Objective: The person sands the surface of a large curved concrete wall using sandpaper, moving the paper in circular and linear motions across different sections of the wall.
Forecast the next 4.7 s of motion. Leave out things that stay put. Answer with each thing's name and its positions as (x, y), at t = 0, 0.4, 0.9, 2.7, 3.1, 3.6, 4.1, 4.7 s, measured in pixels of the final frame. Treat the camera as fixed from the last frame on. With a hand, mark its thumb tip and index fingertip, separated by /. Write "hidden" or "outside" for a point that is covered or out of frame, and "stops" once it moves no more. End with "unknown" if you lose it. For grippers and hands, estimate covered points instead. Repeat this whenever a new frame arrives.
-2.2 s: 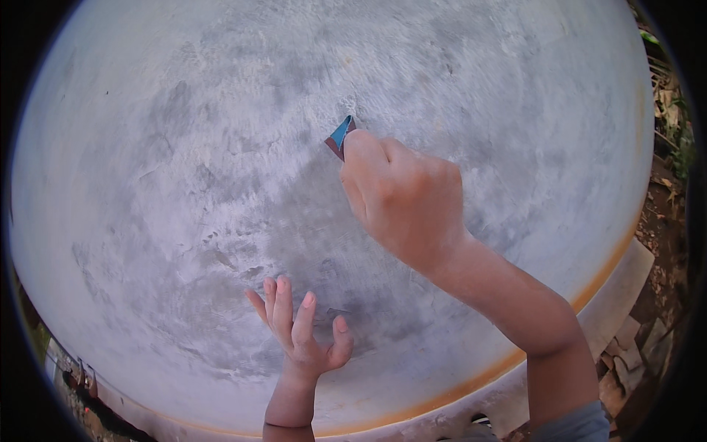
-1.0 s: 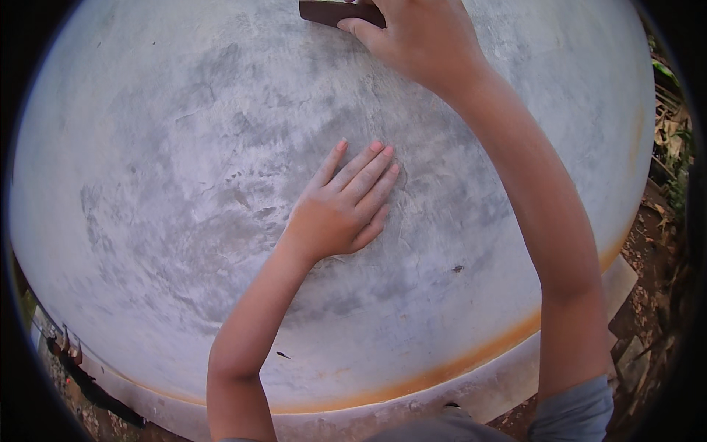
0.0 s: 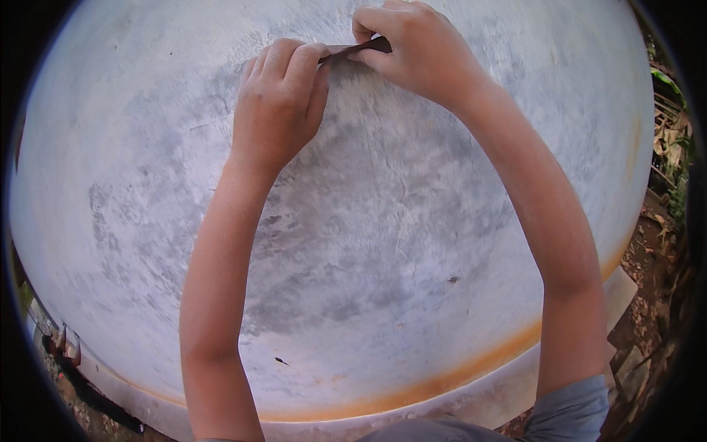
blue-backed maroon sandpaper sheet: (353, 50) (348, 45) (350, 46) (377, 177) (387, 230) (389, 273) (393, 306) (394, 324)
left hand: (323, 66)/(325, 53) (321, 73)/(326, 63) (334, 88)/(338, 70) (365, 212)/(375, 179) (373, 259)/(381, 233) (376, 295)/(384, 274) (382, 325)/(389, 307) (377, 348)/(389, 324)
right hand: (363, 47)/(374, 39) (370, 55)/(379, 42) (378, 66)/(359, 35) (402, 207)/(383, 172) (401, 252)/(390, 226) (399, 291)/(390, 268) (400, 320)/(393, 302) (405, 343)/(397, 319)

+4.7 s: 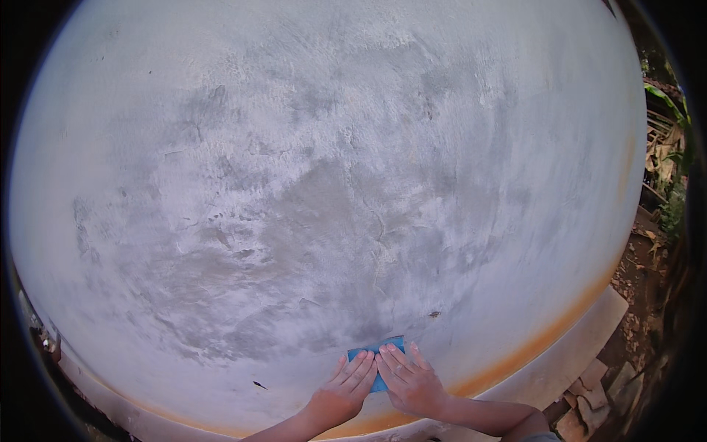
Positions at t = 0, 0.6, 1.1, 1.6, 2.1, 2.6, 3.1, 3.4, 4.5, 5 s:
blue-backed maroon sandpaper sheet: (377, 362) (317, 45) (354, 185) (390, 338) (374, 255) (333, 148) (381, 305) (389, 351) (350, 174) (386, 335)
left hand: (358, 385)/(372, 363) (288, 84)/(319, 48) (334, 224)/(351, 186) (374, 359)/(385, 340) (349, 285)/(366, 261) (324, 180)/(333, 157) (372, 324)/(378, 304) (378, 369)/(387, 353) (339, 207)/(344, 172) (373, 353)/(382, 332)
right hand: (388, 382)/(379, 359) (352, 76)/(330, 43) (377, 211)/(365, 179) (401, 353)/(394, 335) (401, 275)/(385, 248) (372, 171)/(343, 141) (396, 316)/(386, 297) (400, 365)/(393, 348) (369, 201)/(360, 163) (398, 345)/(391, 328)

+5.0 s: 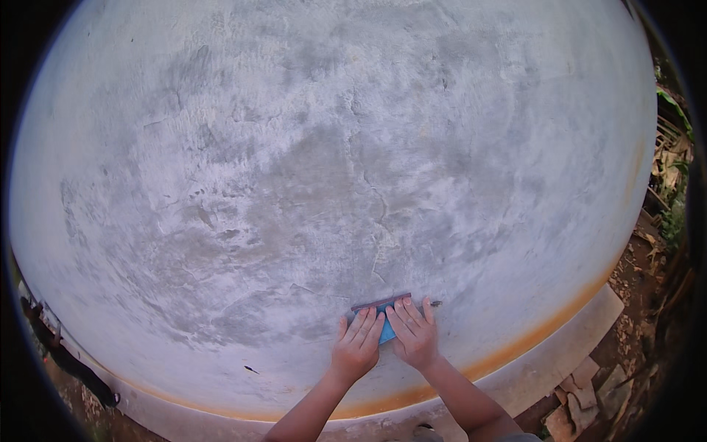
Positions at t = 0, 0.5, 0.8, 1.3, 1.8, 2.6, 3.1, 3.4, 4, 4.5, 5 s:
blue-backed maroon sandpaper sheet: (383, 318) (389, 280) (305, 16) (343, 202) (370, 337) (230, 55) (282, 177) (316, 267) (366, 364) outside (353, 149)
left hand: (370, 336)/(379, 315) (347, 315)/(379, 294) (277, 39)/(298, 3) (323, 231)/(333, 196) (354, 352)/(363, 335) (221, 92)/(229, 49) (264, 214)/(268, 174) (303, 288)/(303, 259) (358, 379)/(362, 363) (271, 18)/outside (336, 179)/(337, 148)
right hand: (396, 329)/(389, 310) (415, 294)/(402, 285) (340, 32)/(322, 12) (363, 220)/(351, 196) (377, 348)/(374, 333) (279, 81)/(265, 50) (305, 204)/(291, 180) (327, 282)/(322, 260) (378, 376)/(367, 366) (339, 15)/outside (382, 173)/(365, 142)

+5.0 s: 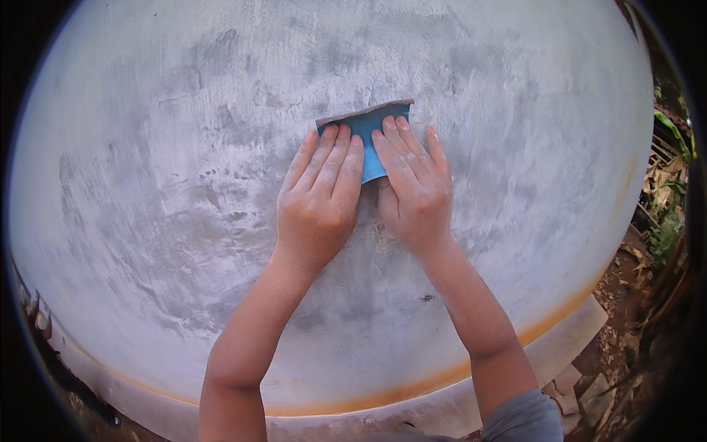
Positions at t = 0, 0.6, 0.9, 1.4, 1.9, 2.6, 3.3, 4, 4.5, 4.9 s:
blue-backed maroon sandpaper sheet: (367, 141) (374, 313) (390, 354) (493, 11) (480, 122) (430, 313) (368, 105) (382, 268) (414, 237) (398, 194)
left hand: (348, 169)/(353, 139) (358, 332)/(366, 315) (375, 370)/(383, 355) (469, 33)/(486, 18) (458, 149)/(472, 125) (414, 332)/(422, 315) (337, 129)/(364, 107) (351, 285)/(366, 273) (376, 241)/(377, 220) (308, 75)/(309, 71)
right hand: (391, 167)/(378, 136) (385, 329)/(380, 313) (398, 366)/(389, 353) (506, 44)/(497, 22) (491, 150)/(487, 129) (435, 326)/(428, 314) (395, 142)/(376, 107) (385, 296)/(386, 274) (416, 256)/(415, 234) (417, 201)/(406, 189)

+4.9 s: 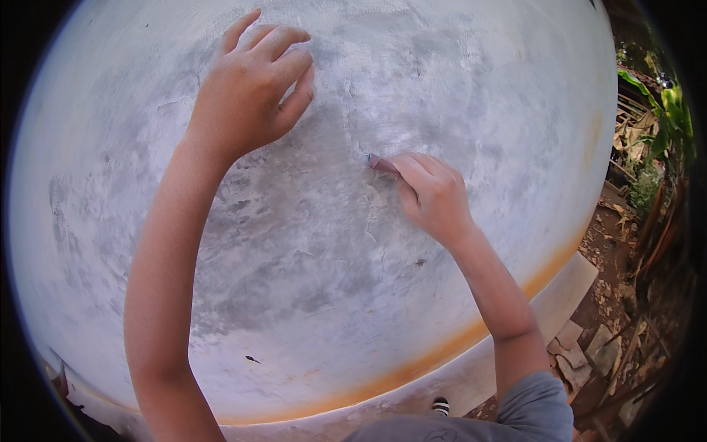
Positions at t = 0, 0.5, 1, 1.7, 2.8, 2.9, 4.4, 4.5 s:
blue-backed maroon sandpaper sheet: (384, 166) (394, 163) (393, 164) (395, 173) (393, 177) (396, 177) (388, 375) (388, 375)
left hand: (299, 68)/(299, 65) (289, 68)/(299, 51) (287, 74)/(299, 52) (289, 77)/(298, 59) (294, 80)/(302, 63) (294, 80)/(302, 63) (361, 377)/(358, 379) (362, 378)/(359, 379)
right hand: (402, 170)/(391, 160) (396, 164)/(391, 160) (394, 166)/(391, 160) (392, 172)/(393, 167) (388, 175)/(390, 170) (388, 175)/(390, 170) (385, 378)/(393, 372) (384, 379)/(392, 375)

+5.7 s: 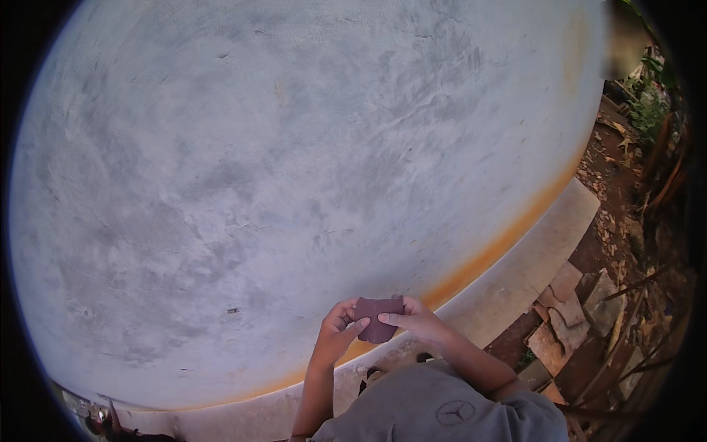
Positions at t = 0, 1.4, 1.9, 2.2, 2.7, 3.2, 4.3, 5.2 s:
blue-backed maroon sandpaper sheet: (379, 317) (398, 318) (391, 316) (391, 317) (389, 315) (383, 288) (195, 350) (147, 346)
left hand: (366, 321)/(362, 301) (388, 332)/(386, 323) (386, 329)/(376, 322) (387, 330)/(378, 320) (386, 330)/(375, 306) (313, 326)/(314, 328) (193, 362)/(180, 350) (144, 354)/(136, 356)
right hand: (381, 316)/(376, 307) (403, 308)/(392, 308) (397, 302)/(389, 300) (398, 302)/(389, 300) (389, 321)/(379, 311) (381, 296)/(379, 290) (200, 365)/(202, 353) (159, 348)/(157, 341)

